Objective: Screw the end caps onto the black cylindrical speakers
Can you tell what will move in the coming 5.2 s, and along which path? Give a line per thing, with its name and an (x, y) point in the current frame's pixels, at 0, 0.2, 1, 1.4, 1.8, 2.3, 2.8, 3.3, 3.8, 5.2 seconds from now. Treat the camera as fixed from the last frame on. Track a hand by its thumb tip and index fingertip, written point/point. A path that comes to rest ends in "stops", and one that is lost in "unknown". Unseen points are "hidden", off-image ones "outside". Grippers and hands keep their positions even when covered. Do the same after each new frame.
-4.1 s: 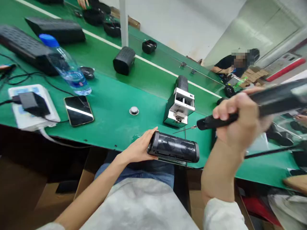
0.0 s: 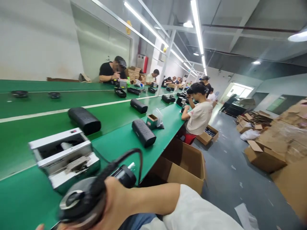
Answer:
black electric screwdriver: hidden (114, 199) (81, 113) (87, 114) (82, 114) (90, 117) (130, 170) (130, 171) (127, 172) (156, 146)

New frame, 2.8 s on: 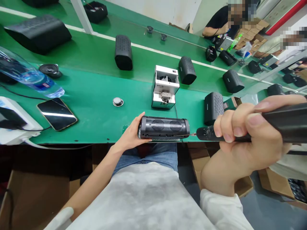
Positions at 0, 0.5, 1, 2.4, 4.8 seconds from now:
black electric screwdriver: (259, 127) (221, 126) (218, 125) (274, 129) hidden
black cylindrical speaker: (164, 128) (164, 128) (163, 127) (164, 128) (177, 53)
left hand: (150, 139)/(145, 112) (152, 141)/(146, 113) (152, 141)/(147, 114) (151, 139)/(145, 113) (166, 55)/(163, 51)
right hand: (250, 105)/(268, 112) (189, 124)/(202, 123) (193, 124)/(201, 123) (278, 116)/outside unknown

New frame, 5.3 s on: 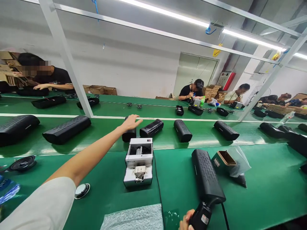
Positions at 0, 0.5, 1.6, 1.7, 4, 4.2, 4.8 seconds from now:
black electric screwdriver: hidden hidden outside outside (72, 205) (62, 204) (90, 190)
black cylindrical speaker: (129, 132) (127, 129) outside outside outside outside outside
left hand: (142, 123)/(140, 121) (130, 128)/(129, 130) outside/(128, 223) outside/(119, 224) outside/(112, 211) outside/(113, 210) outside/(125, 209)

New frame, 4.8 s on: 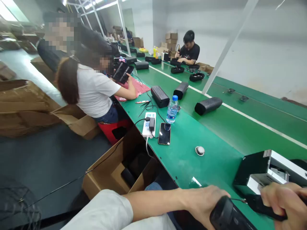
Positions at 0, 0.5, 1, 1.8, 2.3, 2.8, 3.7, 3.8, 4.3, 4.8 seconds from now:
black cylindrical speaker: (231, 218) outside outside outside outside outside outside outside stops

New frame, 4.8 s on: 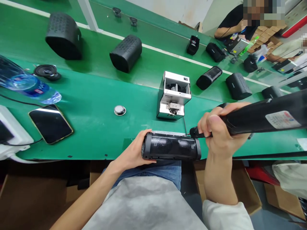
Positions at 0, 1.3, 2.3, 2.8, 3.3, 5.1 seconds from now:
black electric screwdriver: (249, 119) (244, 70) (253, 107) (257, 121) (276, 65) hidden
black cylindrical speaker: (171, 147) (172, 148) (175, 148) (173, 146) (172, 149) (165, 151)
left hand: (155, 160)/(152, 130) (155, 159)/(153, 130) (157, 170)/(154, 130) (157, 164)/(152, 129) (156, 161)/(153, 129) (158, 168)/(152, 127)
right hand: (209, 115)/(224, 116) (207, 68)/(219, 71) unknown

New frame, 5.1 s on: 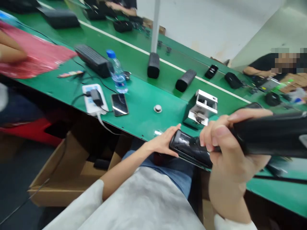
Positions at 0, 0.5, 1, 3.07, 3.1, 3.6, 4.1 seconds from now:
black electric screwdriver: (254, 135) (248, 128) (243, 123) (252, 152) (251, 150) (234, 149) (231, 146)

